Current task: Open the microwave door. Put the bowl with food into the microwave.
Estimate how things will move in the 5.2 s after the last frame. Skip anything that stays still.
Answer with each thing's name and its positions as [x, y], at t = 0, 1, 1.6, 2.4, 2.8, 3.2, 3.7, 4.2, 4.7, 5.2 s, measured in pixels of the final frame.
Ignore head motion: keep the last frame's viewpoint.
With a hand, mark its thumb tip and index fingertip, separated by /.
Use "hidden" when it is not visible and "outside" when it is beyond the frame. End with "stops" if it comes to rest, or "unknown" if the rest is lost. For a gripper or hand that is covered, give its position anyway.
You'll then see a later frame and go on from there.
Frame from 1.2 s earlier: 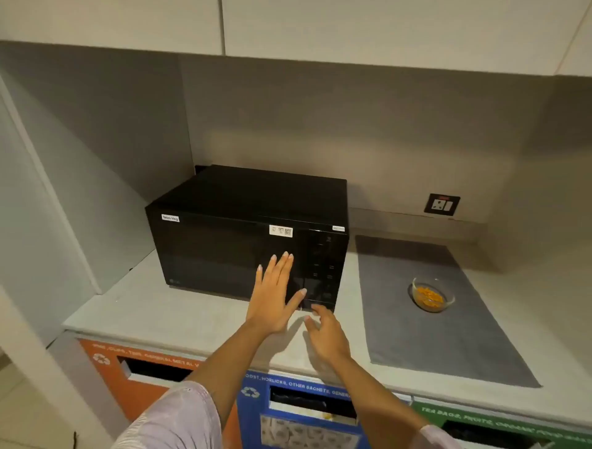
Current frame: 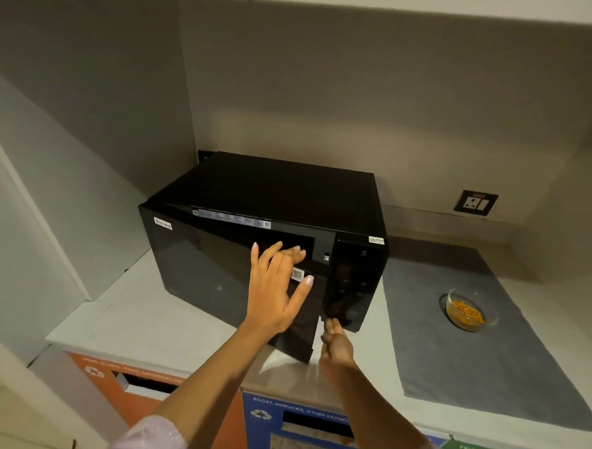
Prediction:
black microwave door: [225, 282] [90, 332] [66, 339] [118, 292] stops
glass bowl with orange food: [468, 311] [468, 311] [468, 311] [468, 311] [468, 311] [465, 312] [461, 312] [456, 319] [397, 333] [304, 341]
left hand: [308, 274]/[304, 256] [90, 354]/[76, 271] [85, 341]/[87, 292] [354, 326]/[354, 298] [442, 323]/[432, 300] [472, 313]/[458, 292] [487, 308]/[442, 288] [473, 344]/[458, 305] [409, 360]/[397, 311] [299, 380]/[289, 326]
right hand: [327, 337]/[327, 323] [102, 309]/[103, 279] [105, 298]/[101, 268] [362, 316]/[359, 293] [474, 329]/[480, 317] [492, 323]/[504, 311] [473, 318]/[482, 312] [476, 322]/[474, 312] [432, 339]/[421, 330] [335, 342]/[328, 331]

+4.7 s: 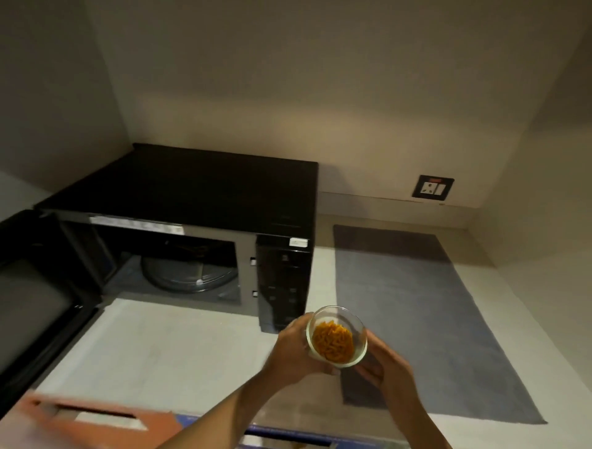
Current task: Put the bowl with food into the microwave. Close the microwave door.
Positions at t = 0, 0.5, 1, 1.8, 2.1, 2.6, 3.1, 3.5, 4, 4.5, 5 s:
black microwave door: [32, 310] [32, 310] [32, 310] [32, 310] [32, 310] [32, 310] [32, 310] outside [128, 332] [174, 283] [181, 276]
glass bowl with orange food: [336, 338] [226, 359] [172, 292] [193, 244] [196, 244] [191, 242] [191, 242] [191, 242] [191, 242] hidden hidden
left hand: [340, 371]/[330, 317] [211, 407]/[203, 345] [171, 322]/[144, 280] [199, 255]/[186, 240] [200, 255]/[188, 237] [164, 278]/[139, 253] [19, 283]/outside [1, 312]/outside [64, 293]/[44, 260] [164, 278]/[146, 225] [179, 275]/[155, 222]
right hand: [369, 344]/[359, 334] [257, 359]/[251, 346] [196, 291]/[200, 277] [211, 237]/[215, 231] [211, 239]/[218, 231] [169, 293]/[175, 269] [58, 308]/[54, 266] [29, 314]/[27, 269] [57, 286]/[61, 237] [179, 272]/[166, 219] [189, 256]/[177, 208]

